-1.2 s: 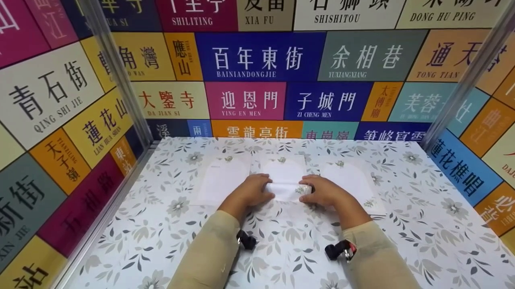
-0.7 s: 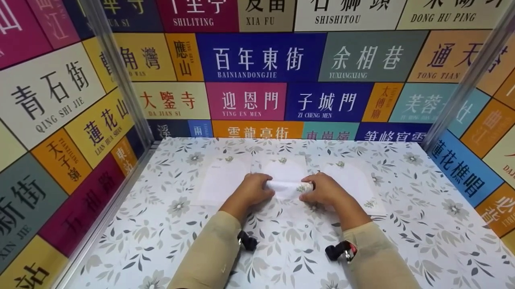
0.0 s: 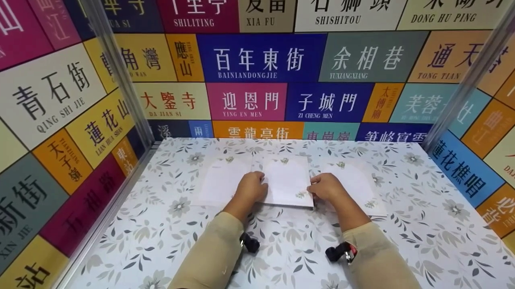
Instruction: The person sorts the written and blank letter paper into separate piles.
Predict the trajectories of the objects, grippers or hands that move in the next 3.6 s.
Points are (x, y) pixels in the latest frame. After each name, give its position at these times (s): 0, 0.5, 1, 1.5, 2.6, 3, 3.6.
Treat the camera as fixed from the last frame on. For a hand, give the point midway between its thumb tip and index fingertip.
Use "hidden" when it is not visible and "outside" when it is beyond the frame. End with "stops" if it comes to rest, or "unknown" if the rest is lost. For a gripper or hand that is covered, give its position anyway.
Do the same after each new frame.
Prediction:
white letter paper sheet with floral decoration: (287, 181) (287, 180) (304, 174) (334, 177) (351, 188) stops
left hand: (269, 176) (269, 176) (284, 169) (313, 171) (329, 180) (330, 181) (309, 169)
right hand: (314, 182) (317, 180) (334, 174) (363, 175) (385, 186) (385, 185) (370, 173)

